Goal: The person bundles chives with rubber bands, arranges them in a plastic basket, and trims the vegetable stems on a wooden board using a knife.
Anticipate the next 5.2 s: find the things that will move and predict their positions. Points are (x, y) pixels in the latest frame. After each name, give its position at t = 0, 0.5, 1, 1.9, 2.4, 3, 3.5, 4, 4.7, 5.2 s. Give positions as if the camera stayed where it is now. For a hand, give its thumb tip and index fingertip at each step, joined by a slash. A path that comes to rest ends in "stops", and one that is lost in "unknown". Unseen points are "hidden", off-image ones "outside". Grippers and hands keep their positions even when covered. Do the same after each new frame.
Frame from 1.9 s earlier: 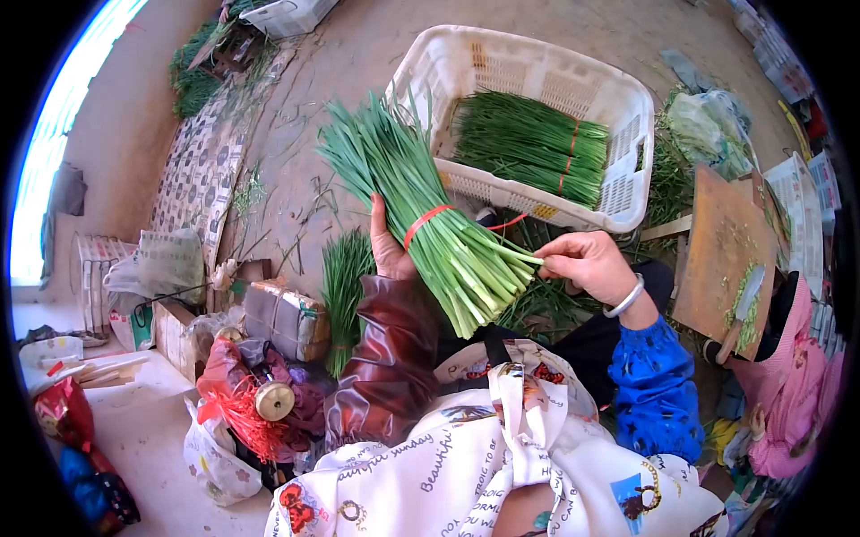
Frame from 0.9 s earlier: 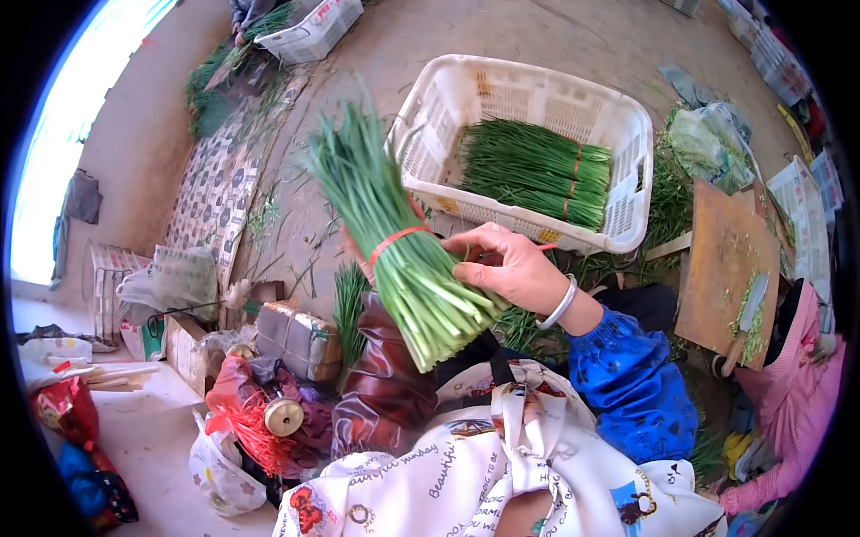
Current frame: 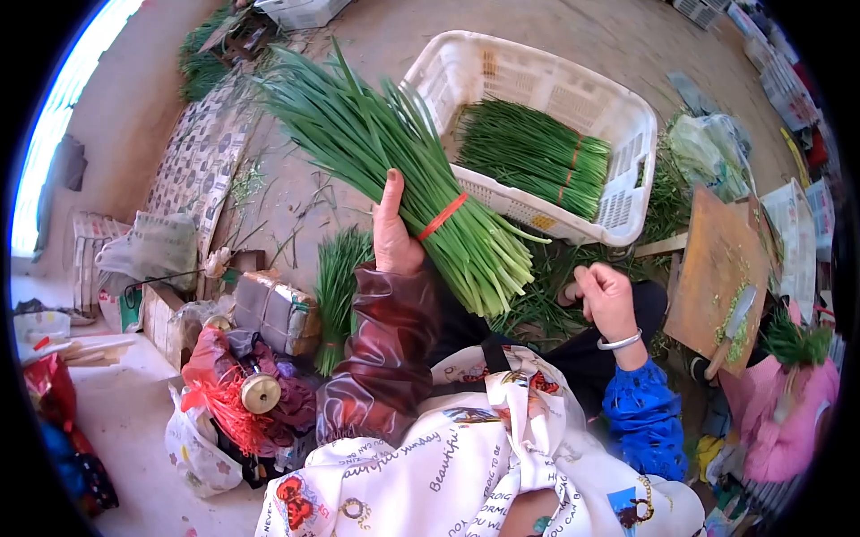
chive bundle tied with red band: (410, 185) (435, 184) (416, 186) (528, 164) (554, 144) (578, 200) (561, 181) (564, 158) (457, 202) (478, 214)
left hand: (390, 173)/(414, 164) (422, 183)/(445, 172) (392, 176)/(421, 164) (507, 208)/(503, 187) (564, 208)/(531, 167) (555, 183)/(579, 197) (528, 184)/(538, 175) (538, 182)/(541, 166) (420, 232)/(423, 215) (446, 242)/(436, 223)
right hand: (568, 278)/(568, 289) (536, 255)/(536, 252) (593, 311)/(590, 297) (545, 233)/(547, 191) (536, 271)/(585, 212) (581, 288)/(558, 257) (571, 241)/(577, 205) (628, 167)/(631, 134) (495, 208)/(486, 218) (527, 226)/(516, 226)

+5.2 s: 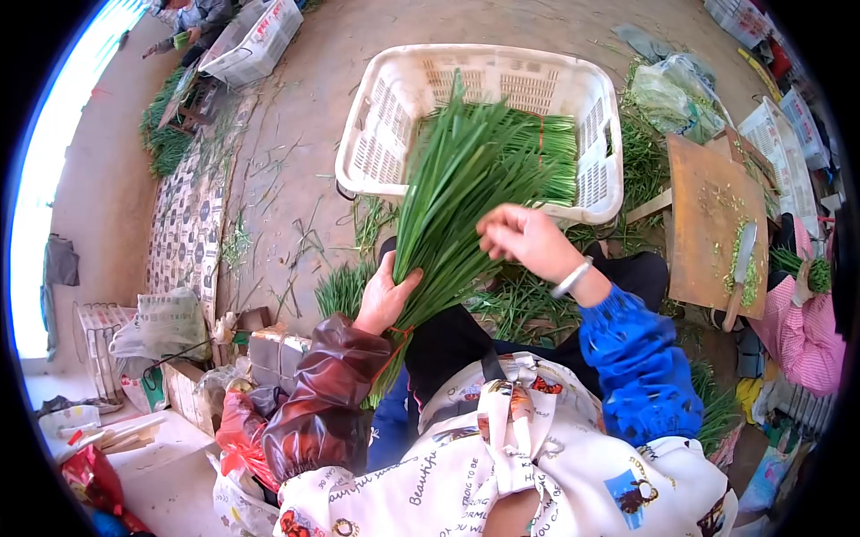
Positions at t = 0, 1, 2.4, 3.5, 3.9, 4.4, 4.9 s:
chive bundle tied with red band: (443, 235) (434, 244) (435, 236) (415, 233) (430, 241) stops
left hand: (417, 271)/(406, 254) (410, 279)/(384, 237) (407, 271)/(384, 238) (389, 285)/(380, 256) (400, 293)/(390, 256) stops
right hand: (488, 239)/(479, 240) (508, 329)/(507, 323) (438, 238)/(432, 254) (484, 283)/(467, 267) (532, 191)/(542, 176) (523, 198)/(526, 197) (617, 197)/(610, 212)

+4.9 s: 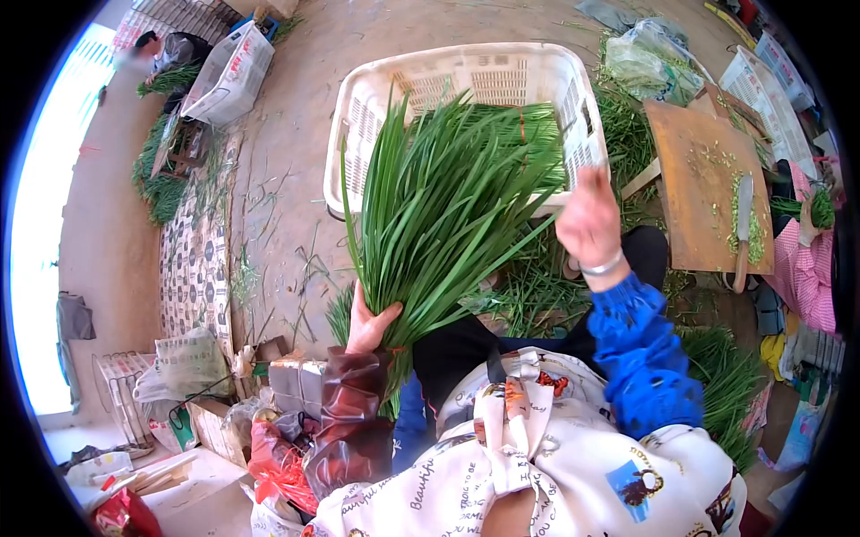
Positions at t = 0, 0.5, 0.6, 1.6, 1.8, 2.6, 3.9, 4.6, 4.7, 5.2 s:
chive bundle tied with red band: (423, 248) (506, 311) (500, 314) (434, 263) (429, 273) (429, 277) (428, 273) (426, 271) stops
left hand: (398, 305)/(380, 272) (445, 391)/(434, 328) (423, 374)/(410, 323) (403, 297)/(408, 289) (393, 295)/(402, 287) (404, 310)/(409, 301) stops
right hand: (595, 176)/(588, 193) (480, 279)/(443, 284) (471, 278)/(435, 288) (439, 335)/(415, 299) (443, 344)/(424, 299) (501, 226)/(490, 218) (445, 263)/(443, 265) (532, 222)/(532, 250) (554, 268)/(562, 302) (450, 306)/(444, 278)

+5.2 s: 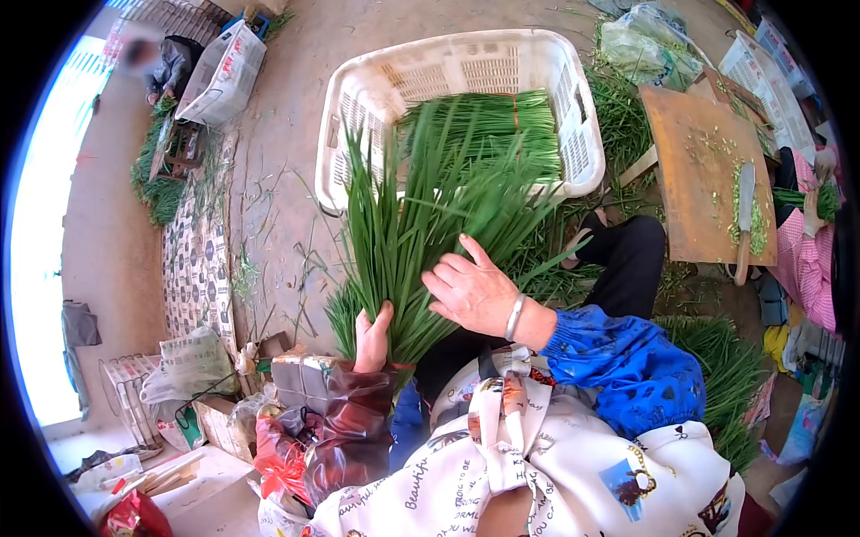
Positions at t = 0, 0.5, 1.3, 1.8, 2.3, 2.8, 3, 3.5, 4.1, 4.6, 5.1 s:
chive bundle tied with red band: (410, 262) (417, 266) (416, 265) (416, 257) (409, 251) (412, 246) (433, 253) (423, 256) (412, 252) (435, 261) (456, 273)
left hand: (387, 303)/(395, 294) (390, 309)/(395, 302) (389, 309)/(394, 303) (388, 308)/(393, 302) (386, 305)/(389, 295) (386, 299)/(378, 278) (412, 311)/(378, 266) (406, 311)/(374, 271) (394, 310)/(382, 286) (401, 317)/(378, 284) (425, 317)/(426, 298)
right hand: (435, 303)/(428, 276) (442, 292)/(437, 257) (458, 222)/(455, 207) (437, 186)/(443, 194) (444, 183)/(443, 198) (539, 262)/(525, 257) (545, 325)/(544, 303) (572, 332)/(577, 329) (441, 319)/(429, 287) (429, 322)/(419, 289) (444, 346)/(436, 317)

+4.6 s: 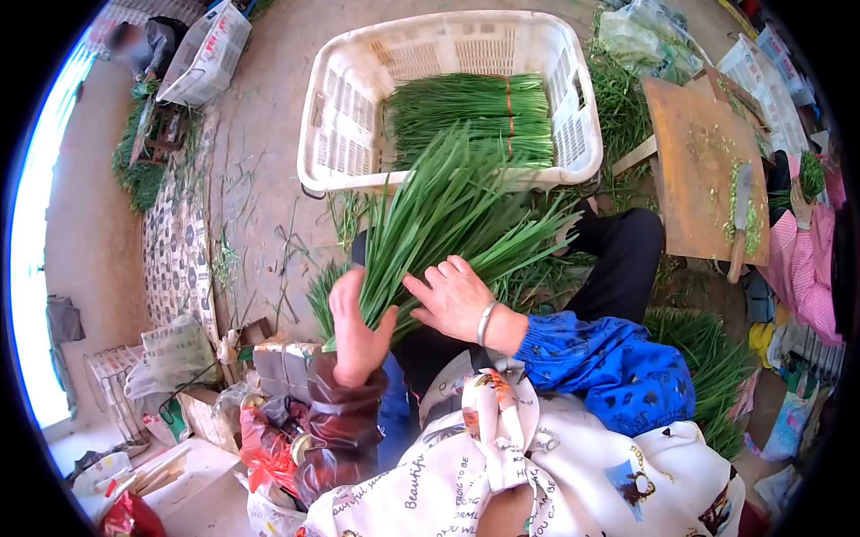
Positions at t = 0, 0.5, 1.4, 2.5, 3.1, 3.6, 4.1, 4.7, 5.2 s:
chive bundle tied with red band: (427, 248) (449, 261) (437, 269) (443, 264) (428, 269) (432, 279) (466, 285) (394, 272) (382, 265)
left hand: (390, 309)/(366, 273) (415, 308)/(416, 288) unknown
right hand: (419, 313)/(409, 277) (434, 338)/(426, 308) (503, 236)/(508, 231) (518, 214)/(521, 202) (590, 175)/(593, 202) (457, 293)/(443, 303) (480, 263)/(458, 269) (551, 221)/(539, 219) (408, 327)/(385, 286)

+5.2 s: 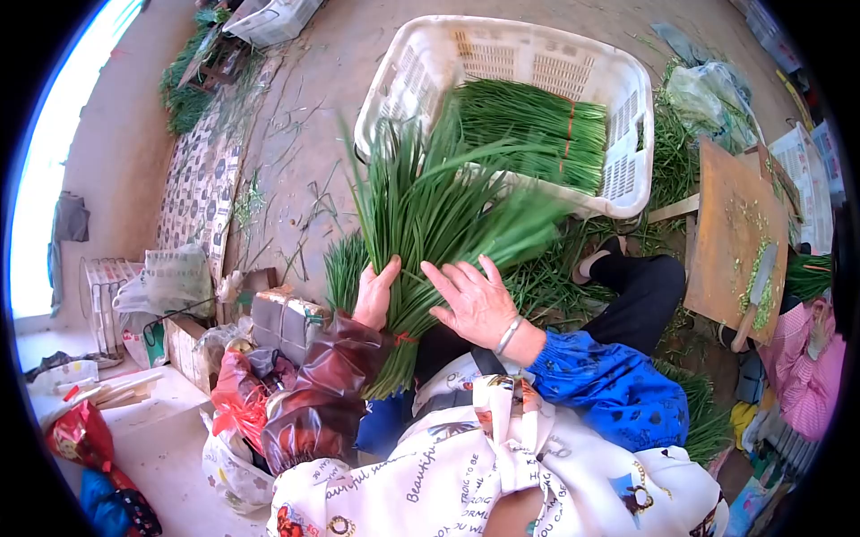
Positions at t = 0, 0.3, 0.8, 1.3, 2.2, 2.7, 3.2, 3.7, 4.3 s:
chive bundle tied with red band: (423, 242) (429, 240) (430, 248) (432, 251) (526, 205) (530, 216) (539, 228) (531, 212) (509, 202)
single chive stalk: hidden hidden hidden hidden hidden hidden hidden (607, 163) (746, 263)
left hand: (397, 258)/(403, 250) (405, 266)/(413, 256) (404, 266)/(412, 256) (400, 306)/(393, 274) (447, 264)/(455, 161) (536, 250)/(533, 189) (559, 273)/(545, 209) (560, 260)/(542, 196) (536, 230)/(504, 179)
right hand: (436, 308)/(427, 260) (441, 275)/(432, 230) (496, 222)/(486, 194) (465, 302)/(451, 260) (556, 236)/(524, 183) (613, 217)/(628, 177) (706, 176)/(710, 175) (588, 228)/(605, 189) unknown

